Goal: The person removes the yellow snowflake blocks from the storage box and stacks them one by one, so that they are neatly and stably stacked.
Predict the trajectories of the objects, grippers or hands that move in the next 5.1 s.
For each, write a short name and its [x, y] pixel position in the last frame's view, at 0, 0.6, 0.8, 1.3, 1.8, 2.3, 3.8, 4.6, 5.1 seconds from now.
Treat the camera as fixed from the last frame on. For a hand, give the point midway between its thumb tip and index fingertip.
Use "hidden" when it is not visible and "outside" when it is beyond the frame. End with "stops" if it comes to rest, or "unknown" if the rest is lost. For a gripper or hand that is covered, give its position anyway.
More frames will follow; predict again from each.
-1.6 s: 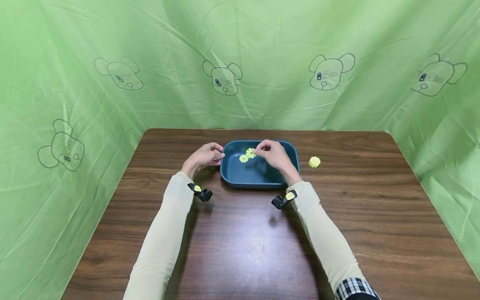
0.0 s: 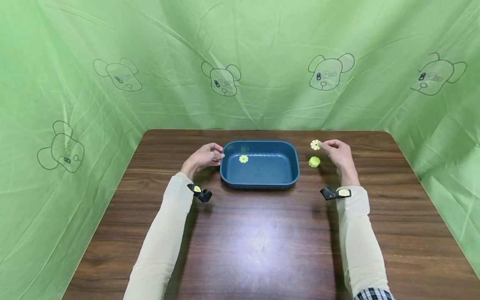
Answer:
yellow snowflake block: [315, 144] [315, 159] stops
right hand: [321, 144] [321, 157] [322, 158] [322, 159] [325, 151] [310, 144] [250, 154] [242, 159] [247, 164]

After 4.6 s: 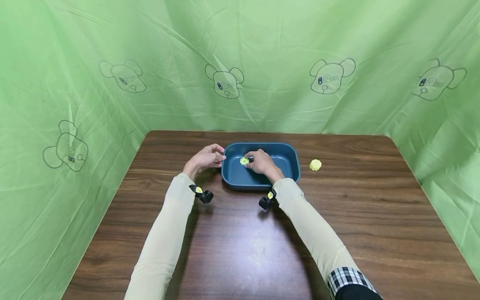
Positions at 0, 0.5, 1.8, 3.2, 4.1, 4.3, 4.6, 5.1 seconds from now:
yellow snowflake block: [245, 161] [246, 164] [267, 150] [318, 160] [316, 163] stops
right hand: [244, 161] [248, 166] [270, 149] [323, 159] [323, 162] [324, 161] [317, 160] [318, 163]

